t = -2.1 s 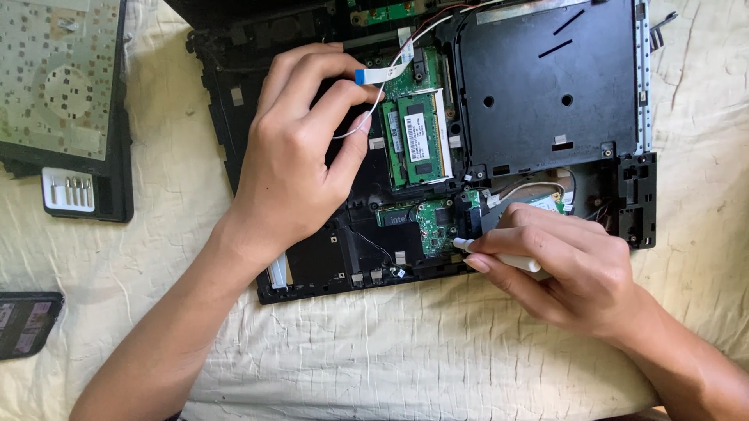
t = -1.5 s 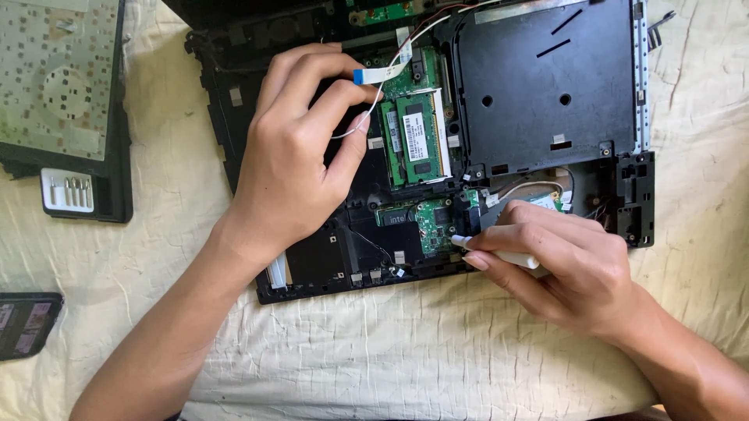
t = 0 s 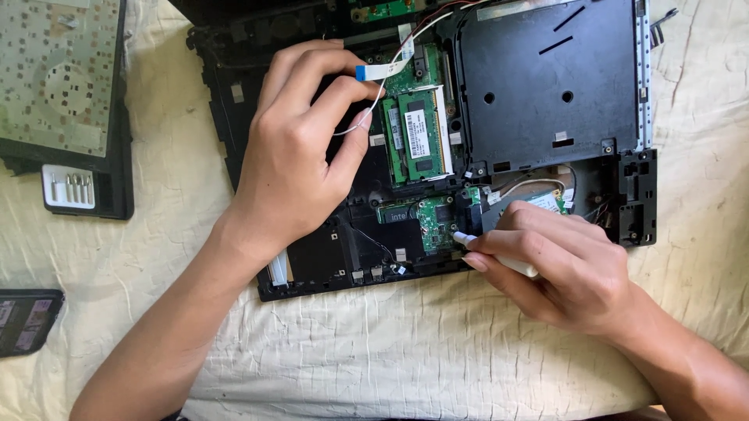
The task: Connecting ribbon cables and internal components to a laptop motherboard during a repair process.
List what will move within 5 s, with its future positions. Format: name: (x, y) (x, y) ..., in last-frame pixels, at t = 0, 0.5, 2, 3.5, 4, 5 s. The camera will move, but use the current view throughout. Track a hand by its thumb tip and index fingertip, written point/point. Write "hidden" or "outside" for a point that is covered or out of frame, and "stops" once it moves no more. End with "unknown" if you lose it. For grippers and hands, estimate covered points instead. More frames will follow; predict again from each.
right hand: (470, 254)/(484, 244) (480, 258)/(492, 254) (470, 260)/(490, 258) (463, 266)/(487, 263) (471, 259)/(489, 256) (466, 259)/(483, 255)

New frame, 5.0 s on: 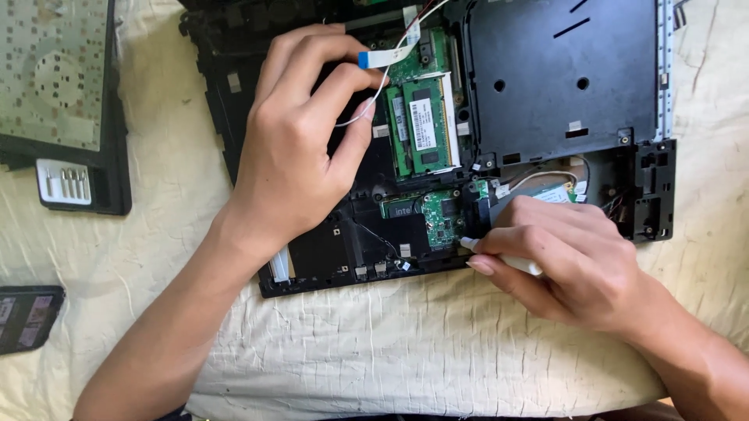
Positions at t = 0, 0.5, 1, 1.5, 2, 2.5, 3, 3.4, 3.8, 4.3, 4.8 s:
right hand: (472, 257)/(489, 253) (486, 252)/(494, 231) (472, 252)/(485, 233) (473, 251)/(488, 230) (471, 246)/(490, 233) (492, 233)/(508, 226) (454, 259)/(463, 255) (444, 253)/(457, 249) (495, 235)/(512, 230) (468, 233)/(488, 212) (464, 234)/(481, 211)

